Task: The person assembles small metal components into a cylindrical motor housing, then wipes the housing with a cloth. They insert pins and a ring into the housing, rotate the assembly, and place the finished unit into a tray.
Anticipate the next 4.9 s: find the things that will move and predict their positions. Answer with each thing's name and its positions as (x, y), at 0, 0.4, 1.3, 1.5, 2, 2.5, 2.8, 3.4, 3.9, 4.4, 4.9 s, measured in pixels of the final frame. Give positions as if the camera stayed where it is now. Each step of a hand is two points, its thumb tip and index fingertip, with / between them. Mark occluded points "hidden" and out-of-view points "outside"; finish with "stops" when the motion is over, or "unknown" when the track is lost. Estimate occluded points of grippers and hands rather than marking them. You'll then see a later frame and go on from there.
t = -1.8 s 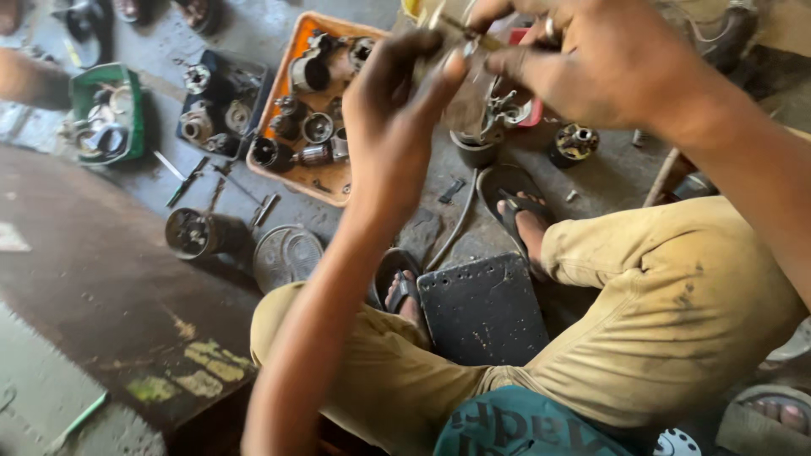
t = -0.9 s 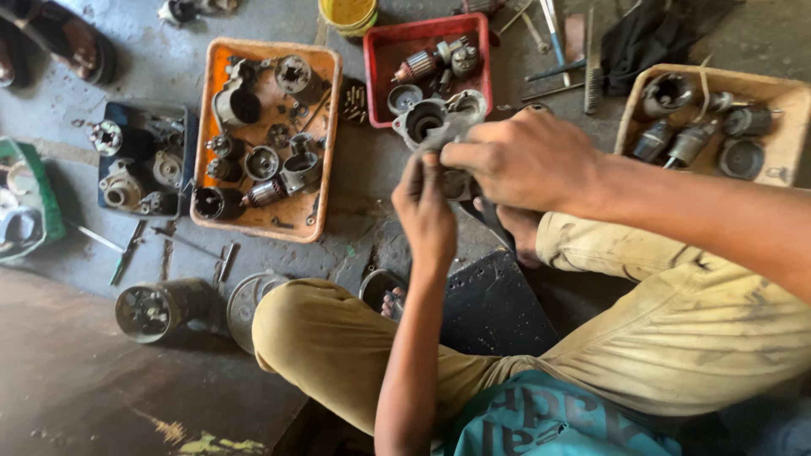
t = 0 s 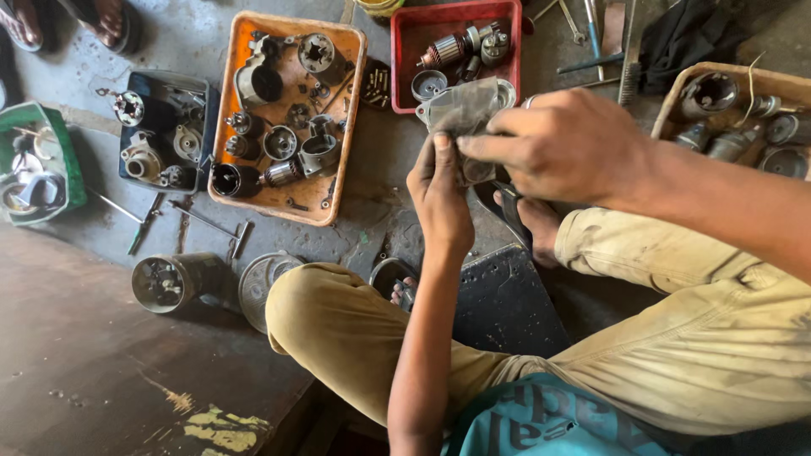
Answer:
small clear plastic bag: (466, 120) (455, 131) (455, 119) (460, 120) (453, 130) (449, 144) (454, 146) (462, 125) (456, 130) (402, 154) (370, 183)
small yellow-handled screwdriver: (519, 105) (475, 142) (492, 117) (495, 124) (475, 161) (468, 192) (482, 184) (476, 162) (505, 104) (547, 23) (525, 34)
needle bearing ring: hidden hidden hidden hidden hidden hidden hidden hidden hidden (492, 89) (487, 106)
left hand: (439, 139)/(458, 119) (432, 143)/(447, 139) (427, 133)/(446, 122) (438, 126)/(470, 133) (461, 127)/(475, 120) (440, 121)/(456, 120) (433, 113)/(458, 111) (400, 121)/(446, 88) (408, 124)/(432, 88) (370, 141)/(409, 163) (461, 155)/(419, 120)
right hand: (511, 152)/(463, 145) (491, 147)/(482, 145) (497, 128)/(484, 110) (494, 136)/(502, 117) (482, 168)/(503, 151) (474, 182)/(519, 176) (504, 158)/(543, 157) (504, 139)/(476, 138) (470, 145)/(463, 129) (496, 87)/(493, 63) (486, 102)/(486, 85)

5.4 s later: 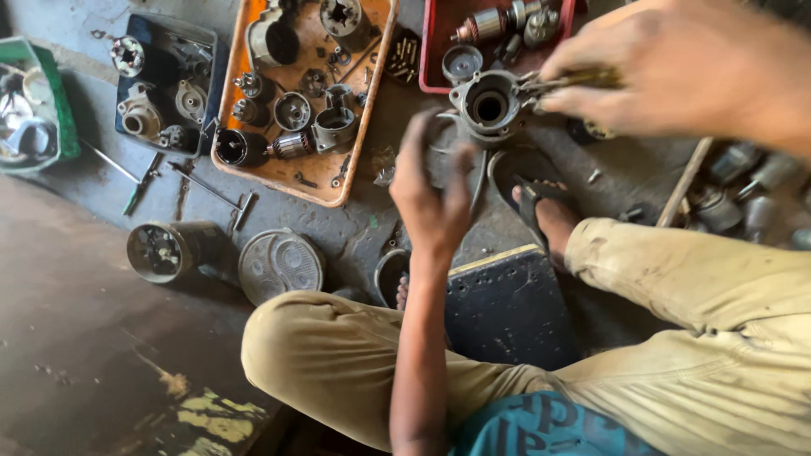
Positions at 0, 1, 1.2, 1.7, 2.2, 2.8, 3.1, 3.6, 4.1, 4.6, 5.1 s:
small yellow-handled screwdriver: (577, 80) hidden hidden hidden hidden hidden hidden (600, 225) stops
needle bearing ring: (529, 127) (512, 157) (524, 163) (536, 154) (532, 156) (523, 121) (490, 118) (495, 119) (497, 118) (497, 121) hidden
left hand: (458, 143)/(427, 114) (523, 173)/(491, 138) (529, 178)/(501, 142) (535, 177)/(498, 138) (529, 173)/(504, 138) (489, 154)/(482, 150) (439, 166)/(437, 167) (447, 168)/(444, 170) (456, 164)/(450, 166) (460, 164)/(453, 167) (506, 162)/(462, 126)
right hand: (553, 115)/(553, 76) (524, 183)/(526, 132) (522, 197)/(518, 143) (548, 177)/(534, 134) (551, 180)/(541, 140) (518, 144)/(516, 107) (492, 134)/(485, 108) (506, 123)/(508, 108) (510, 110)/(510, 84) (509, 106)/(514, 85) (501, 138)/(500, 87)

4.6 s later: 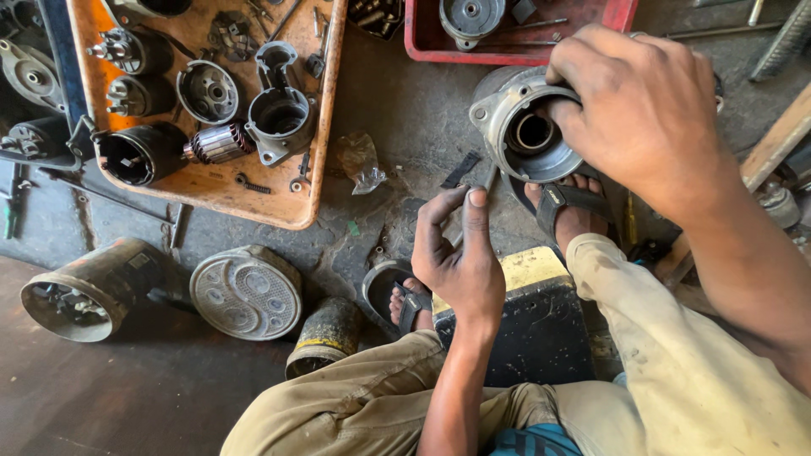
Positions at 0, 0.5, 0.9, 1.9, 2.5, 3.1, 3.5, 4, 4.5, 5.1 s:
needle bearing ring: (533, 130) hidden hidden (513, 130) (546, 100) (543, 108) (557, 110) (511, 94) (525, 99) (534, 98)
aluminium starter motor housing: (537, 124) (529, 126) (525, 125) (518, 125) (570, 82) (567, 86) (577, 95) (518, 74) (537, 77) (546, 78)
dark metal punch: hidden hidden hidden hidden hidden hidden (799, 275) outside outside outside
left hand: (477, 197)/(465, 195) (541, 191)/(479, 138) (535, 193)/(479, 127) (545, 160)/(473, 119) (601, 138)/(518, 46) (596, 147)/(488, 41) (583, 141)/(526, 39) (557, 130)/(460, 67) (572, 124)/(461, 72) (567, 146)/(458, 65)
right hand: (554, 107)/(566, 75) (533, 147)/(539, 69) (529, 149)/(544, 82) (620, 181)/(669, 99) (734, 215)/(778, 171) (747, 225)/(765, 204) (756, 267)/(783, 256) outside outside outside

